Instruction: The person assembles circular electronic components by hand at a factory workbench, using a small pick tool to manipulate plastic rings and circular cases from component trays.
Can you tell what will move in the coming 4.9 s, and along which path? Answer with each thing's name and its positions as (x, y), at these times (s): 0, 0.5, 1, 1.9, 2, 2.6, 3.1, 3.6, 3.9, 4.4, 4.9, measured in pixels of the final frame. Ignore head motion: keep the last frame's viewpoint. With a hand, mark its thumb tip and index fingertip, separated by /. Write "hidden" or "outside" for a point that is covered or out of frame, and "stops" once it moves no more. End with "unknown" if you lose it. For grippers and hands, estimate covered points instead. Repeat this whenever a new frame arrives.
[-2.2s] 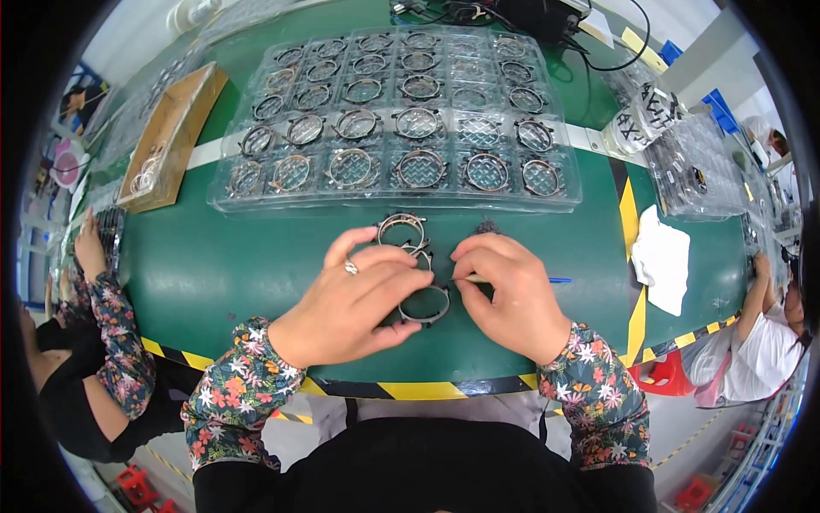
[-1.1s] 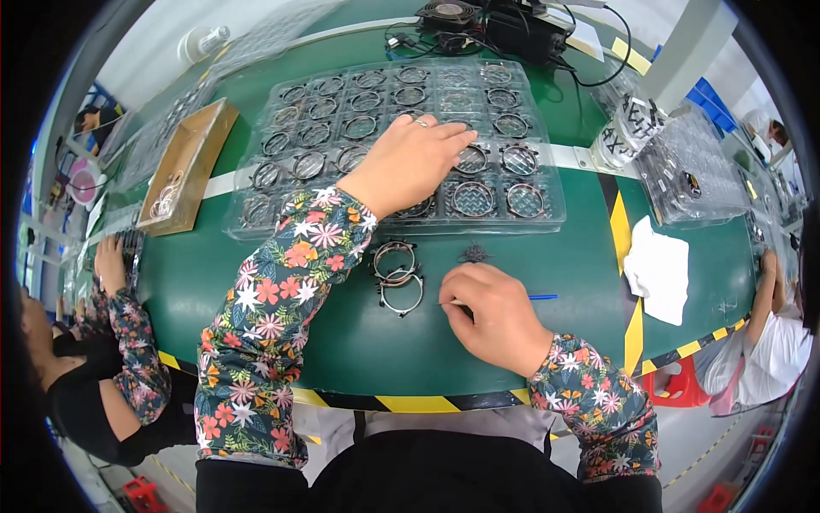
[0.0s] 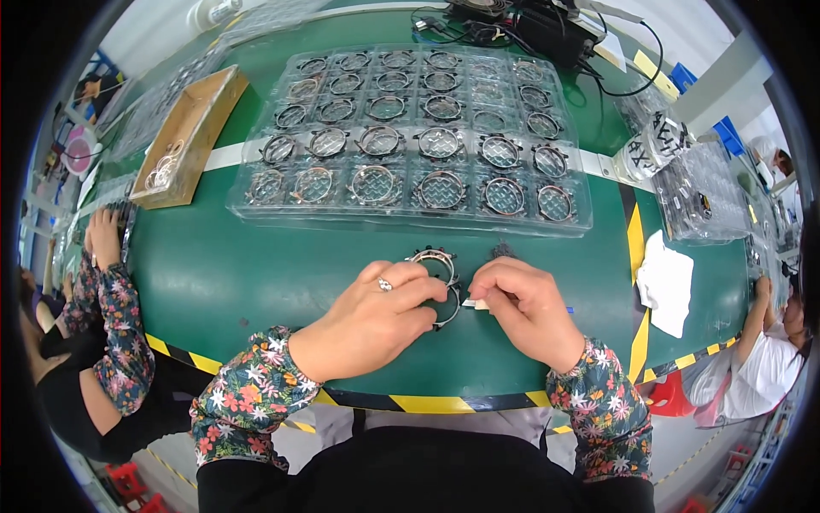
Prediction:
pick tool with blue end: (493, 305) (492, 307) (492, 326) (502, 303) (510, 296) (520, 300) (497, 326) stops
black and silver watch case: (433, 265) (406, 241) (389, 244) (365, 249) (365, 249) (365, 249) (373, 259) (378, 256) (347, 238) (345, 235) (362, 239)
rose gold watch case: (430, 273) (408, 248) hidden hidden hidden hidden (384, 271) stops
left hand: (422, 327)/(427, 323) (422, 325)/(433, 312) (416, 318)/(425, 296) (446, 336)/(452, 272) (444, 336)/(451, 274) (438, 338)/(450, 275) (378, 284)/(369, 235) (392, 277)/(379, 223) (309, 216)/(391, 212) (299, 197)/(385, 219) (348, 231)/(396, 213)
right hand: (495, 292)/(484, 295) (498, 295)/(486, 296) (461, 337)/(454, 303) (483, 315)/(491, 294) (491, 302)/(498, 287) (502, 291)/(499, 283) (469, 343)/(471, 291) (465, 336)/(460, 282) (462, 336)/(459, 288) stops

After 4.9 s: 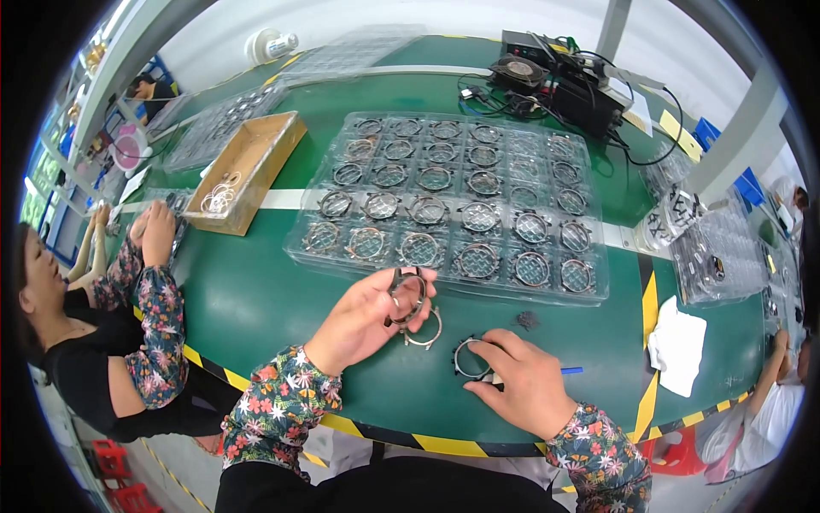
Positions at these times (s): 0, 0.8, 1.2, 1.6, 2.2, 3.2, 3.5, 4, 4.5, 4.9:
pick tool with blue end: (510, 376) (521, 341) (556, 362) (548, 360) (550, 367) (540, 370) (537, 374) (516, 367) stops
black and silver watch case: (473, 358) (509, 329) (532, 319) (527, 316) (542, 167) (528, 164) stops
black and silver watch case: (406, 296) (522, 188) (530, 191) stops
rose gold watch case: (422, 324) (422, 324) (422, 324) (422, 324) (422, 324) (422, 324) (420, 326) (457, 356) (462, 361) (462, 361)
left hand: (396, 290)/(437, 277) (534, 201)/(537, 183) (537, 209)/(546, 194) (530, 287)/(540, 289) (528, 169)/(525, 163) (424, 311)/(429, 286) (427, 355)/(433, 302) (458, 387)/(483, 318) (466, 391)/(472, 317) (461, 388)/(478, 324)
right hand: (478, 388)/(480, 349) (529, 346)/(524, 313) (569, 298)/(520, 309) (565, 294)/(517, 310) (558, 304)/(514, 313) (525, 329)/(505, 323) (523, 332)/(497, 332) (521, 355)/(513, 330) (513, 363)/(510, 358) (511, 365)/(510, 360)

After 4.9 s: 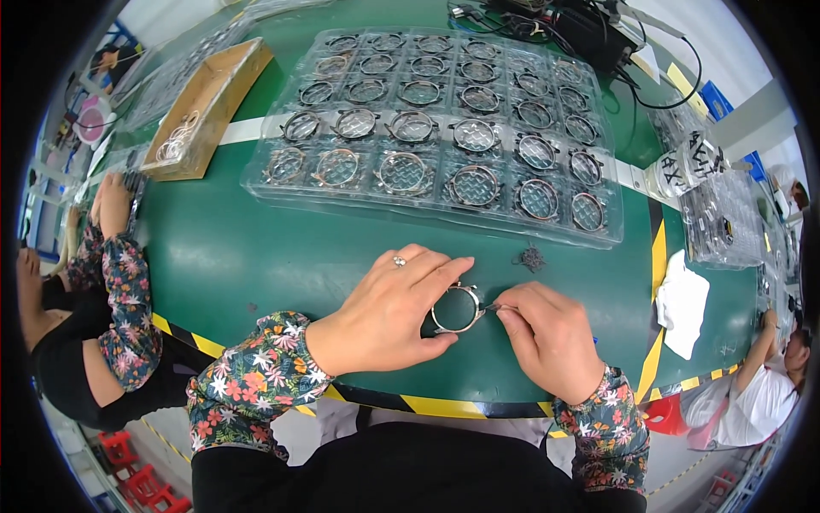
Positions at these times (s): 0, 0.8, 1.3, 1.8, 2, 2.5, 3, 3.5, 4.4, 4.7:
pick tool with blue end: (512, 312) (516, 314) (591, 339) (552, 335) (541, 334) (538, 331) (539, 330) (544, 330) stops
rose gold watch case: (455, 308) (457, 311) (453, 297) (524, 68) (510, 56) hidden hidden hidden (526, 59) (526, 59)
rose gold watch case: (569, 71) (569, 71) (569, 71) (569, 71) (569, 71) (573, 69) (564, 62) (608, 88) (651, 213) (648, 210)
black and silver watch case: (477, 136) (477, 136) (477, 136) (477, 136) hidden hidden hidden (472, 149) (432, 266) (432, 266)
left hand: (453, 338)/(474, 263) (455, 340)/(483, 266) (446, 321)/(474, 249) (525, 86)/(531, 51) (516, 69)/(515, 47) (549, 76)/(556, 66) (557, 73)/(556, 67) (582, 67)/(586, 78) (584, 226)/(614, 223) (580, 221)/(618, 226)
right hand: (512, 313)/(512, 307) (509, 316)/(509, 307) (499, 321)/(500, 312) (465, 344)/(468, 333) (451, 345)/(459, 334) (459, 348)/(457, 333) (452, 341)/(461, 330) stops

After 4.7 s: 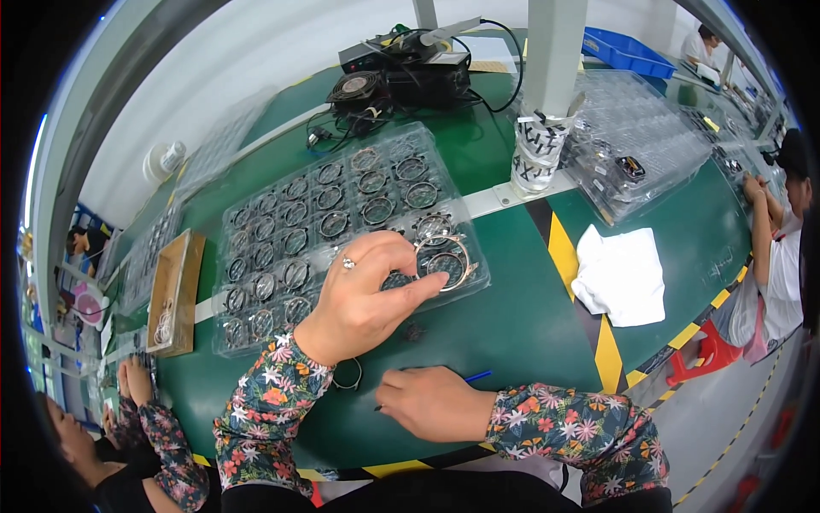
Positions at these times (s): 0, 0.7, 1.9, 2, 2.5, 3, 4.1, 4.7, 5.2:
pick tool with blue end: (475, 378) (488, 368) (435, 367) (436, 371) (485, 386) (485, 389) (487, 382) stops
rose gold watch case: (441, 263) (415, 335) (413, 416) (408, 405) stops
left hand: (427, 291)/(448, 281) (402, 360)/(422, 355) (420, 439)/(421, 392) (422, 436)/(412, 389) (412, 430)/(398, 392) (417, 425)/(401, 387) stops
right hand: (394, 413)/(399, 405) (406, 387)/(405, 381) (437, 368)/(424, 362) (438, 372)/(425, 367) (423, 397)/(411, 393) (423, 393)/(411, 389) (425, 395)/(413, 392) stops

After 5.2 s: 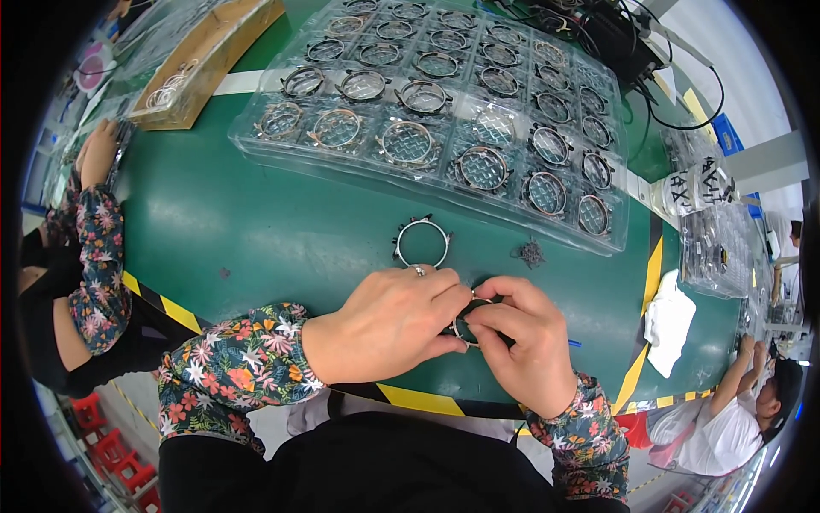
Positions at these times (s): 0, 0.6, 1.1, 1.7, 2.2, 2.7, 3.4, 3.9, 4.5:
pick tool with blue end: (574, 342) (574, 342) (574, 343) (572, 343) (574, 344) (508, 330) (524, 320) (524, 325) (540, 313)
right hand: (487, 327)/(481, 318) (487, 326)/(483, 318) (487, 327)/(482, 319) (485, 326)/(480, 319) (487, 325)/(482, 317) (487, 328)/(482, 319) (504, 319)/(500, 312) (498, 322)/(495, 316) (516, 308)/(515, 300)

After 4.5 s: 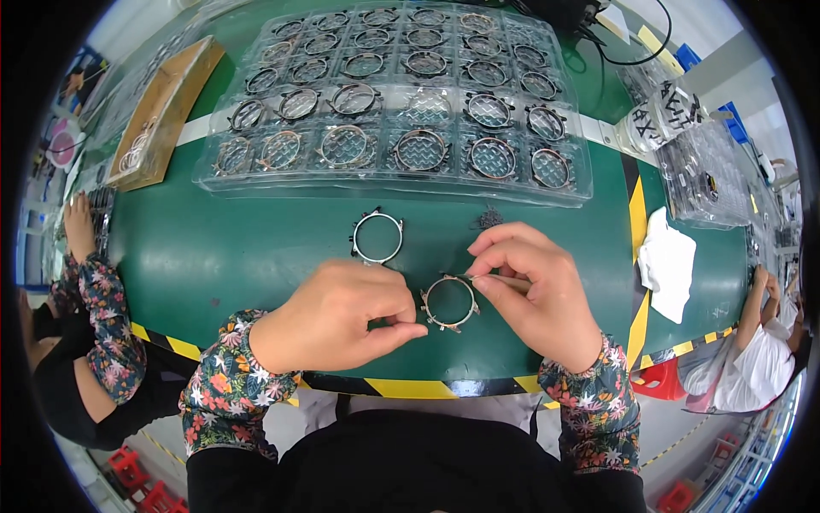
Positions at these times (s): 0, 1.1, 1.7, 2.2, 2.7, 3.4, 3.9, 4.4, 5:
pick tool with blue end: (512, 282) (561, 302) (561, 301) (561, 298) (561, 293) (502, 299) (507, 282) (488, 312) (525, 310)
rose gold watch case: (450, 301) (450, 301) (451, 302) (452, 303) (452, 302) (451, 301) (450, 299) (449, 298) (424, 315)
black and silver watch case: (378, 237) (378, 237) (378, 237) (378, 237) (378, 237) (378, 237) (378, 237) (375, 237) (476, 82)
left hand: (414, 324)/(409, 321) (440, 333)/(471, 239) (442, 333)/(473, 246) (440, 334)/(471, 251) (440, 334)/(472, 252) (444, 325)/(454, 292) (400, 290)/(393, 287) (365, 280)/(369, 260) (458, 116)/(464, 104)
right hand: (487, 282)/(482, 273) (467, 312)/(454, 302) (466, 310)/(459, 304) (466, 316)/(456, 307) (467, 316)/(458, 308) (474, 305)/(468, 298) (484, 282)/(480, 276) (466, 324)/(470, 308) (441, 342)/(446, 332)

